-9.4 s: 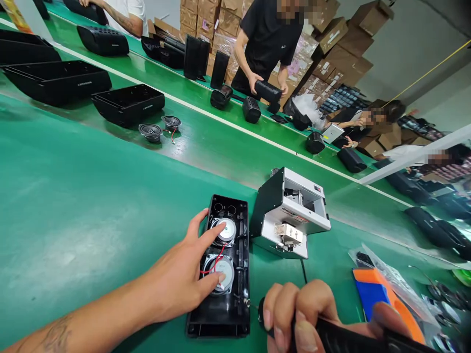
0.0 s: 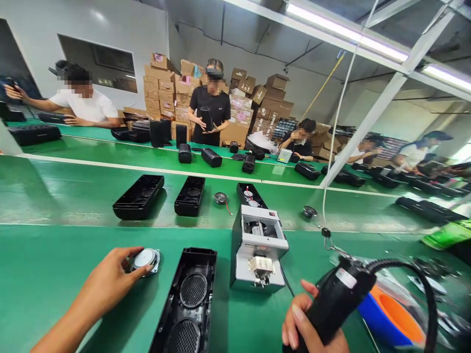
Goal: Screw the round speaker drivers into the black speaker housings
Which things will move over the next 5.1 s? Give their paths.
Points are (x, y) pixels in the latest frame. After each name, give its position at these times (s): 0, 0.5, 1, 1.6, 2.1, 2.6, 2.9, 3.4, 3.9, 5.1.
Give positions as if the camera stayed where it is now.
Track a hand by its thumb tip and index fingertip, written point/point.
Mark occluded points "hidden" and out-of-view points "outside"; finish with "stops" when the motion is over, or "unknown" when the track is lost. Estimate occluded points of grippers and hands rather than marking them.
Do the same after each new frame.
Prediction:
black electric screwdriver: hidden (349, 252) (290, 247) hidden hidden (284, 258) (271, 237) (257, 221) (251, 218) hidden
black speaker housing: (188, 302) (188, 302) (188, 302) (188, 302) (188, 302) (188, 302) (188, 302) (188, 302) (188, 302) (206, 335)
round speaker driver: hidden (155, 262) (153, 268) (133, 285) (129, 309) (132, 290) (193, 280) (197, 288) (199, 291) (202, 293)

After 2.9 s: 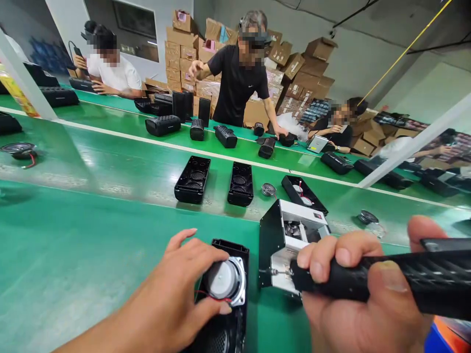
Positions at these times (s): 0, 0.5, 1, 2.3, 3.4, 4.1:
black electric screwdriver: (390, 277) (343, 238) (318, 226) hidden (413, 292) (325, 299)
black speaker housing: (223, 309) (223, 309) (223, 309) (225, 310) (223, 313) (230, 321)
left hand: (213, 297)/(227, 266) (210, 293)/(234, 273) (209, 292)/(231, 273) (209, 290)/(231, 269) (213, 287)/(233, 268) (216, 290)/(233, 266)
right hand: (370, 249)/(420, 216) (299, 227)/(329, 205) (267, 228)/(289, 206) unknown

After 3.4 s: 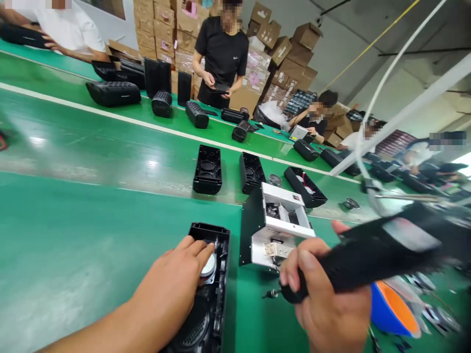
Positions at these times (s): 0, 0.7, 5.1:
black electric screwdriver: (372, 253) (299, 268) (392, 243)
black speaker housing: (204, 292) (206, 296) (198, 310)
left hand: (192, 269)/(214, 250) (196, 272)/(214, 248) (177, 340)/(209, 319)
right hand: (305, 243)/(339, 220) (241, 252)/(275, 229) (309, 247)/(332, 233)

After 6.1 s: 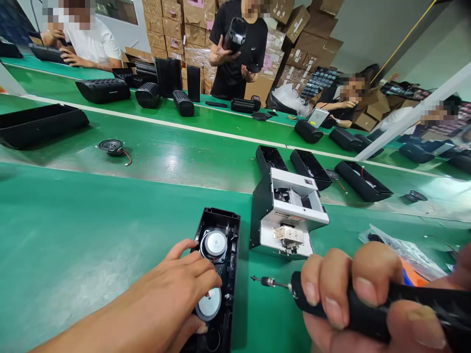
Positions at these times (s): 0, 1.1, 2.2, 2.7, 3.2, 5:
black electric screwdriver: (386, 307) (318, 244) (240, 209) (250, 225) (297, 233) hidden
black speaker housing: (213, 280) (212, 276) (213, 303) (211, 291) (210, 288) (220, 278)
round speaker driver: (208, 301) (207, 297) (211, 295) (210, 298) (209, 295) (215, 284)
left hand: (186, 319)/(220, 307) (186, 303)/(219, 288) (195, 293)/(221, 286) (196, 294)/(220, 285) (195, 297)/(214, 290) (200, 294)/(223, 285)
right hand: (390, 291)/(466, 247) (235, 253)/(267, 214) (200, 277)/(209, 232) (204, 276)/(221, 247) (226, 261)/(241, 252) unknown

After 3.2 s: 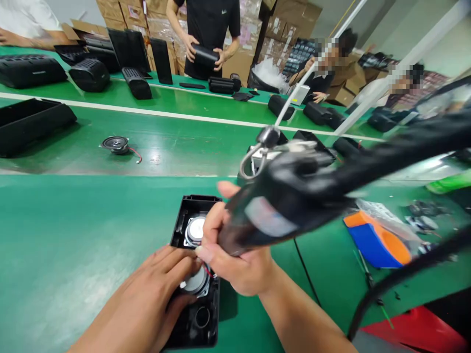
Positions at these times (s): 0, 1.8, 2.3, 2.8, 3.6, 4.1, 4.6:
black electric screwdriver: (269, 206) hidden (287, 306) (422, 336) (357, 192) (311, 301) (291, 280)
black speaker housing: (196, 272) (206, 261) (204, 261) (193, 260) (166, 265) (172, 267) (174, 267)
round speaker driver: (196, 230) (196, 230) (196, 230) (196, 230) (147, 259) hidden hidden
round speaker driver: (195, 278) (203, 267) (201, 268) (195, 271) (198, 260) stops
left hand: (182, 283)/(200, 273) (188, 279)/(211, 267) (187, 281)/(210, 269) (156, 264)/(189, 252) (199, 286)/(210, 276) (198, 293)/(201, 260) (199, 292)/(204, 258)

